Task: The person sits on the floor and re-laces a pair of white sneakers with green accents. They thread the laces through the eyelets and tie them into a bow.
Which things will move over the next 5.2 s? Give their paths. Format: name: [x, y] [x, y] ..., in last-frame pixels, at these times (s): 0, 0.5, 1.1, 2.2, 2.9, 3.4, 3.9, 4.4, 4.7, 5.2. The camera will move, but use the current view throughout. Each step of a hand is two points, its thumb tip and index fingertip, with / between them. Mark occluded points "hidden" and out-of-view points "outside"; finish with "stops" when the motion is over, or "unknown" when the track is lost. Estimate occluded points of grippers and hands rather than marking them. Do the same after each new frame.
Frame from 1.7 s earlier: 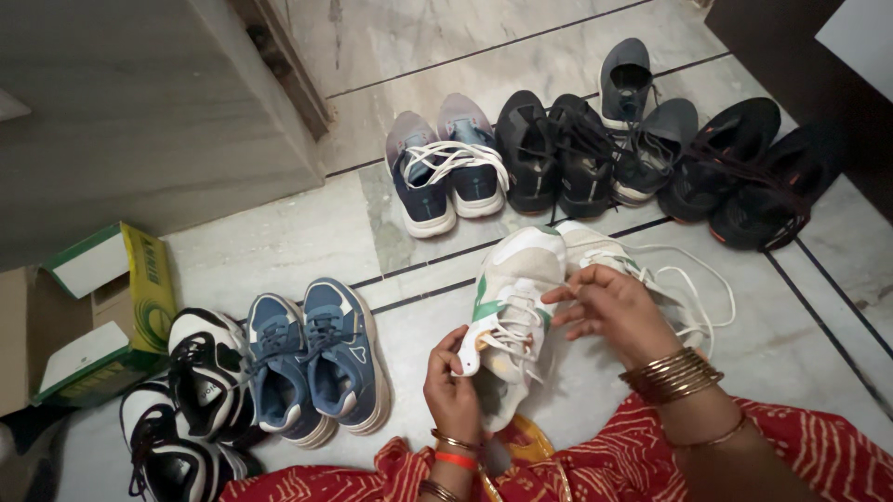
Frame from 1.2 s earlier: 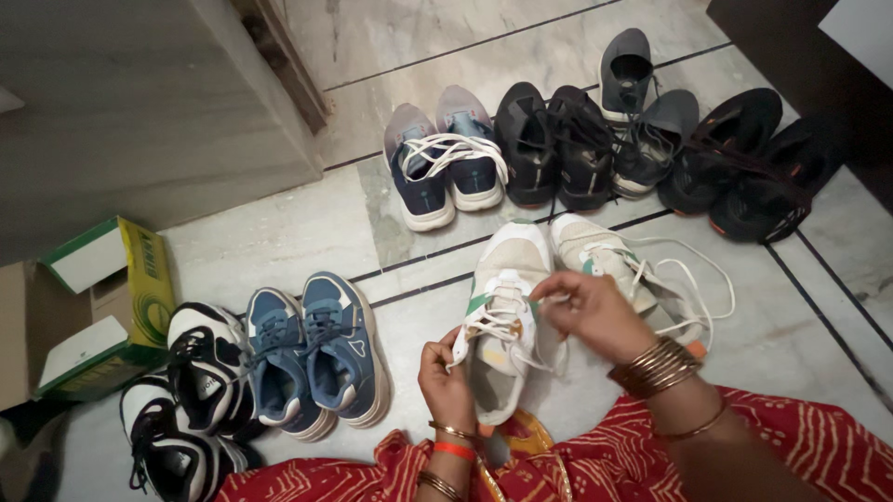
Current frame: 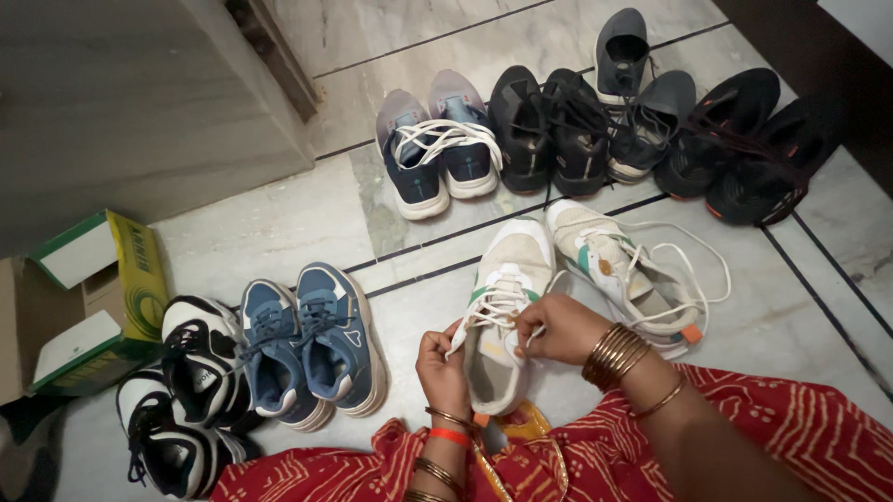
white sneaker with green accents: [505, 314] [494, 313] [488, 320] stops
left hand: [461, 343]/[450, 349] [453, 346]/[445, 348] [458, 336]/[449, 330] [454, 334]/[448, 327] [463, 337]/[457, 330] [469, 338]/[462, 328] [457, 342]/[465, 330] [465, 340]/[470, 328] [467, 337]/[468, 330] [454, 330]/[457, 330]
right hand: [521, 355]/[526, 347] [543, 333]/[541, 325] [486, 329]/[476, 317] [473, 336]/[463, 319] [481, 329]/[486, 335] [483, 348]/[493, 354] [487, 349]/[493, 353] [482, 347]/[492, 353] [486, 352]/[493, 356] [485, 348]/[488, 322]

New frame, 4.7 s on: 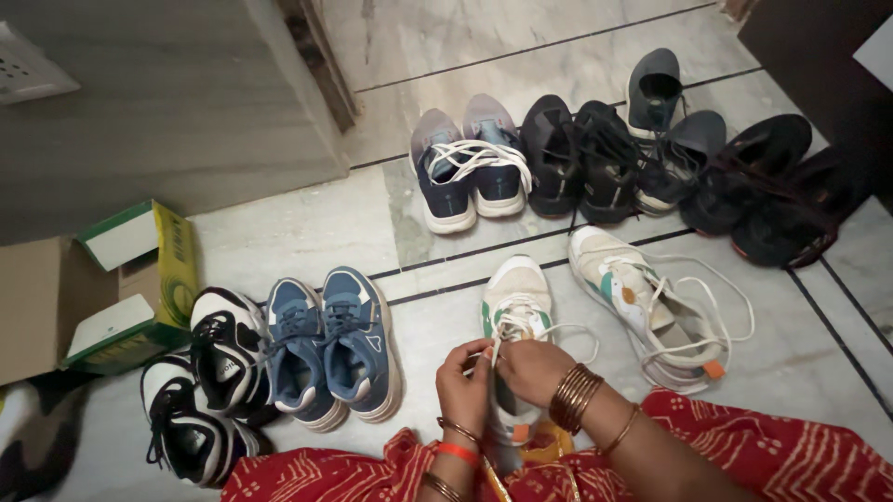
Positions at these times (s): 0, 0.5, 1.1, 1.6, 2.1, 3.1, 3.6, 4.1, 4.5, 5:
white sneaker with green accents: [518, 340] [515, 339] [516, 346] [521, 346] [519, 345] [511, 355] stops
left hand: [488, 351]/[489, 344] [475, 343]/[477, 343] [351, 336]/[355, 328] [492, 357]/[492, 348] [451, 380]/[442, 378] [452, 379]/[453, 378] [482, 374]/[481, 365] [489, 365]/[488, 358] [466, 357]/[462, 356] [469, 341]/[470, 349]
right hand: [506, 367]/[513, 371] [506, 362]/[511, 338] [544, 365]/[559, 295] [542, 358]/[554, 317] [546, 352]/[552, 314] [539, 348]/[548, 341] [537, 348]/[548, 324] [490, 382]/[499, 383] [504, 365]/[506, 378] [549, 361]/[543, 341]

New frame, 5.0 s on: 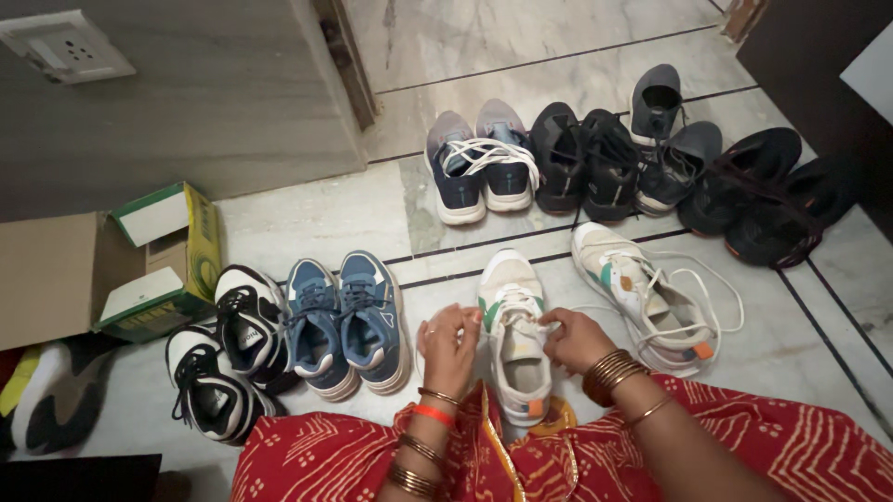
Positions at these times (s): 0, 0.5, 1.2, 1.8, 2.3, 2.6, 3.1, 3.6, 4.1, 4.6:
left hand: [477, 317]/[477, 326] [498, 311]/[511, 313] [513, 320]/[519, 307] [523, 330]/[522, 320] [500, 308]/[498, 306] [522, 324]/[518, 311] [518, 321]/[512, 315] [516, 325]/[505, 298] [512, 321]/[503, 291] [500, 316]/[503, 301]
right hand: [549, 343]/[544, 325] [547, 306]/[542, 321] [535, 304]/[531, 307] [521, 320]/[511, 321] [546, 276]/[533, 290] [527, 290]/[516, 300] [528, 318]/[510, 304] [541, 289]/[530, 280] [555, 282]/[547, 277] [515, 344]/[510, 325]

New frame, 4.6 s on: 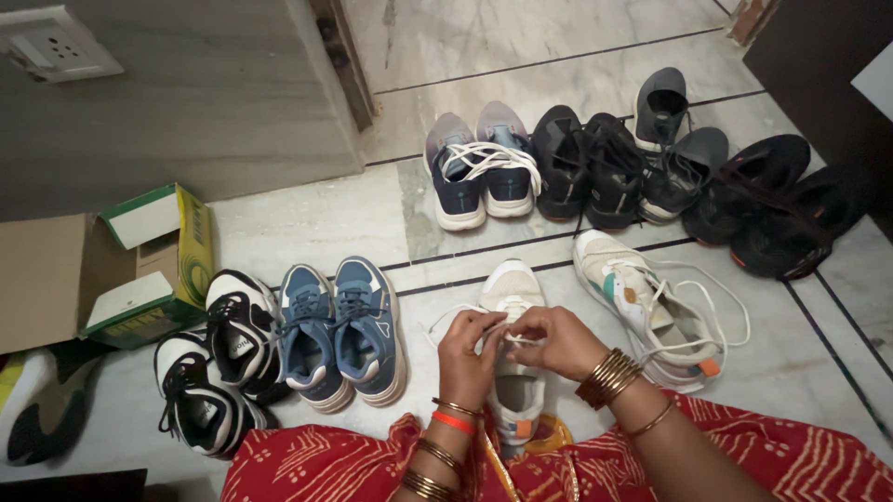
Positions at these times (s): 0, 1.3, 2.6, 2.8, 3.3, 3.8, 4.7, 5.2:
left hand: [501, 330]/[505, 314] [490, 338]/[489, 336] [500, 352]/[503, 344] [504, 352]/[502, 348] [474, 339]/[471, 339] [456, 340]/[451, 341] [492, 349]/[508, 342] [442, 332]/[448, 331]
right hand: [517, 357]/[512, 337] [595, 293]/[593, 302] [558, 358]/[549, 318] [545, 367]/[546, 339] [547, 383]/[553, 374] [546, 370]/[551, 364] [556, 361]/[552, 353] [559, 359]/[553, 347]

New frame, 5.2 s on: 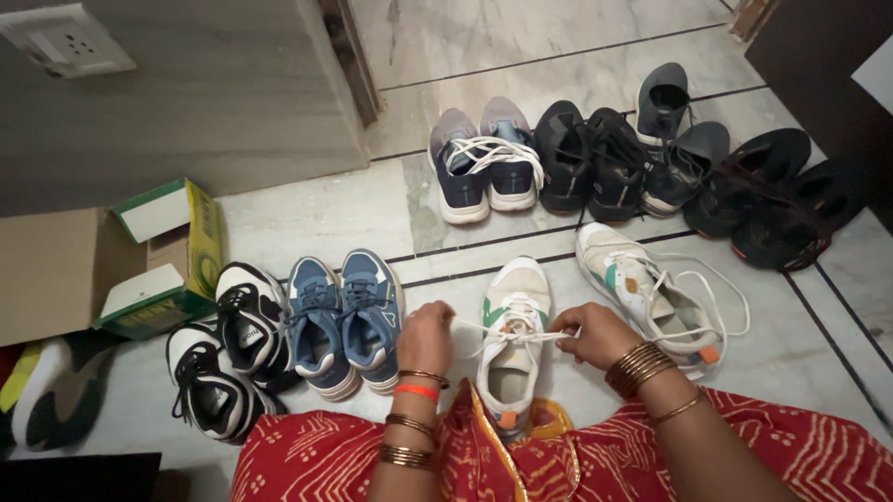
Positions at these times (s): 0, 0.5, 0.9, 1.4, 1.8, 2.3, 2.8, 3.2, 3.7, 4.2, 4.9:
left hand: [444, 320]/[450, 319] [488, 345]/[496, 335] [477, 332]/[479, 330] [460, 329]/[463, 329] [469, 342]/[463, 351] [490, 314]/[503, 318] [505, 323]/[512, 316] [520, 334]/[520, 328] [518, 331]/[519, 324] [506, 320]/[511, 338] [497, 319]/[495, 318]
right hand: [558, 346]/[552, 334] [546, 355]/[544, 336] [535, 344]/[532, 333] [525, 346]/[532, 339] [539, 341]/[538, 339] [532, 322]/[524, 326] [522, 320]/[514, 318] [524, 316]/[516, 315] [532, 309]/[522, 307] [519, 327]/[508, 310] [517, 326]/[511, 320]

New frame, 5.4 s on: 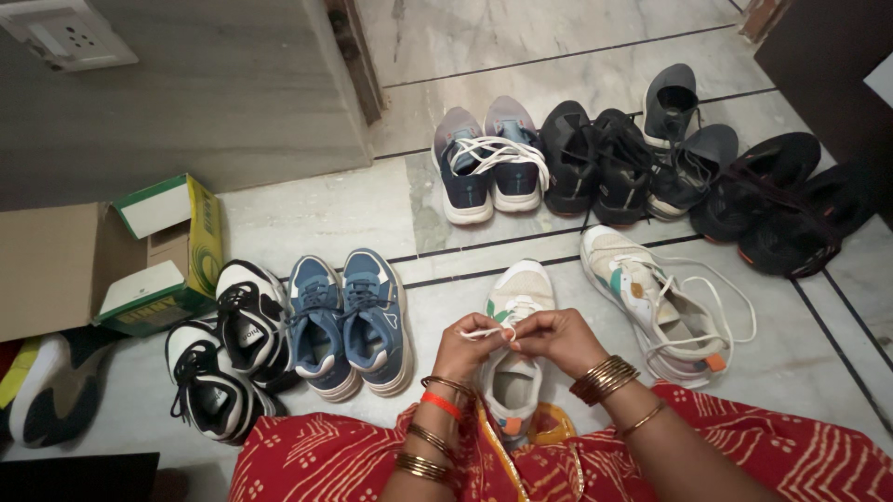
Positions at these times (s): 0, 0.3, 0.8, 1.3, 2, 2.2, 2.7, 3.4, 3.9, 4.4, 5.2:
left hand: [507, 332]/[498, 330] [504, 332]/[495, 330] [504, 336]/[496, 330] [512, 341]/[501, 336] [512, 337]/[498, 335] [512, 339]/[500, 335] [513, 334]/[498, 333] [503, 331]/[501, 326] [481, 341]/[476, 357] [469, 344]/[465, 350] [509, 366]/[490, 333]
right hand: [517, 346]/[511, 335] [520, 340]/[514, 334] [522, 336]/[511, 328] [525, 334]/[517, 333] [514, 339]/[514, 337] [516, 335]/[522, 331] [514, 333]/[518, 327] [535, 319]/[526, 316] [540, 319]/[531, 314] [545, 319]/[538, 314] [545, 367]/[557, 333]

